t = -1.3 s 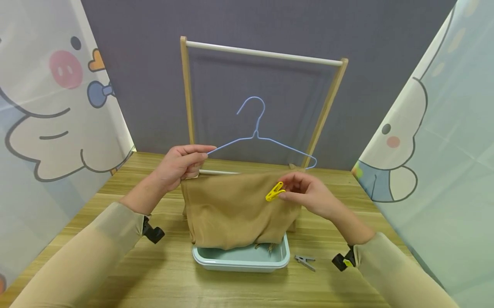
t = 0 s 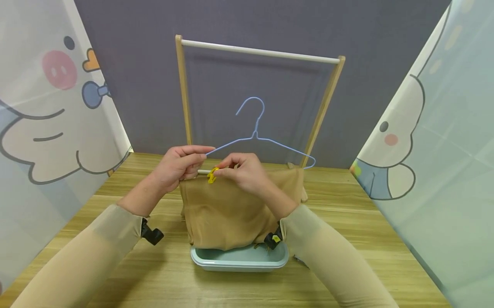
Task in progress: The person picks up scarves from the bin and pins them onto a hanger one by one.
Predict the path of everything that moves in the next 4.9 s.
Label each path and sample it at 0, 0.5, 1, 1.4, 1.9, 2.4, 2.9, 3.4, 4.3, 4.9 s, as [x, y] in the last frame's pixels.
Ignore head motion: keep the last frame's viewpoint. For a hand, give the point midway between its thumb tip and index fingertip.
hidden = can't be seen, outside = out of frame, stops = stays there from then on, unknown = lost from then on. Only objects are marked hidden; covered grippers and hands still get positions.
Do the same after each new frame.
gray clothespin: [304, 260] [304, 260] [304, 260] [304, 260] [304, 260] [304, 260] [304, 260] [306, 258] [312, 220] [315, 180]
right hand: [213, 173] [206, 175] [204, 174] [212, 171] [271, 188] [309, 233] [309, 265] [311, 266] [317, 221] [320, 179]

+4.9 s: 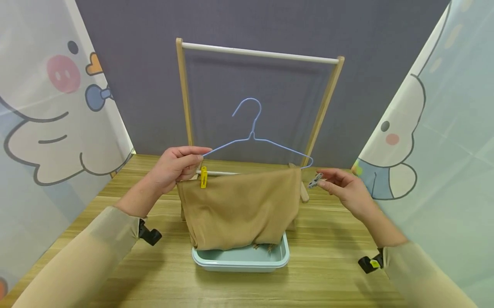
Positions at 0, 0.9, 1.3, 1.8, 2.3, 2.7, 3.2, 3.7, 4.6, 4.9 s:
blue wire hanger: [252, 140] [254, 141] [256, 145] [257, 148] [256, 146] [255, 144] [257, 146] [256, 142] [287, 99] [293, 96]
tan scarf: [239, 210] [240, 210] [239, 209] [240, 209] [240, 210] [240, 211] [241, 212] [243, 213] [263, 167] [274, 158]
yellow clothespin: [204, 177] [204, 177] [205, 177] [206, 176] [205, 176] [205, 178] [205, 177] [205, 176] [236, 121] [246, 116]
gray clothespin: [315, 181] [296, 166] [292, 169] [291, 168] [292, 170] [293, 171] [292, 173] [297, 175] [320, 145] [324, 141]
right hand: [321, 179] [303, 165] [297, 166] [295, 167] [292, 166] [295, 167] [303, 155] [298, 155] [329, 118] [333, 114]

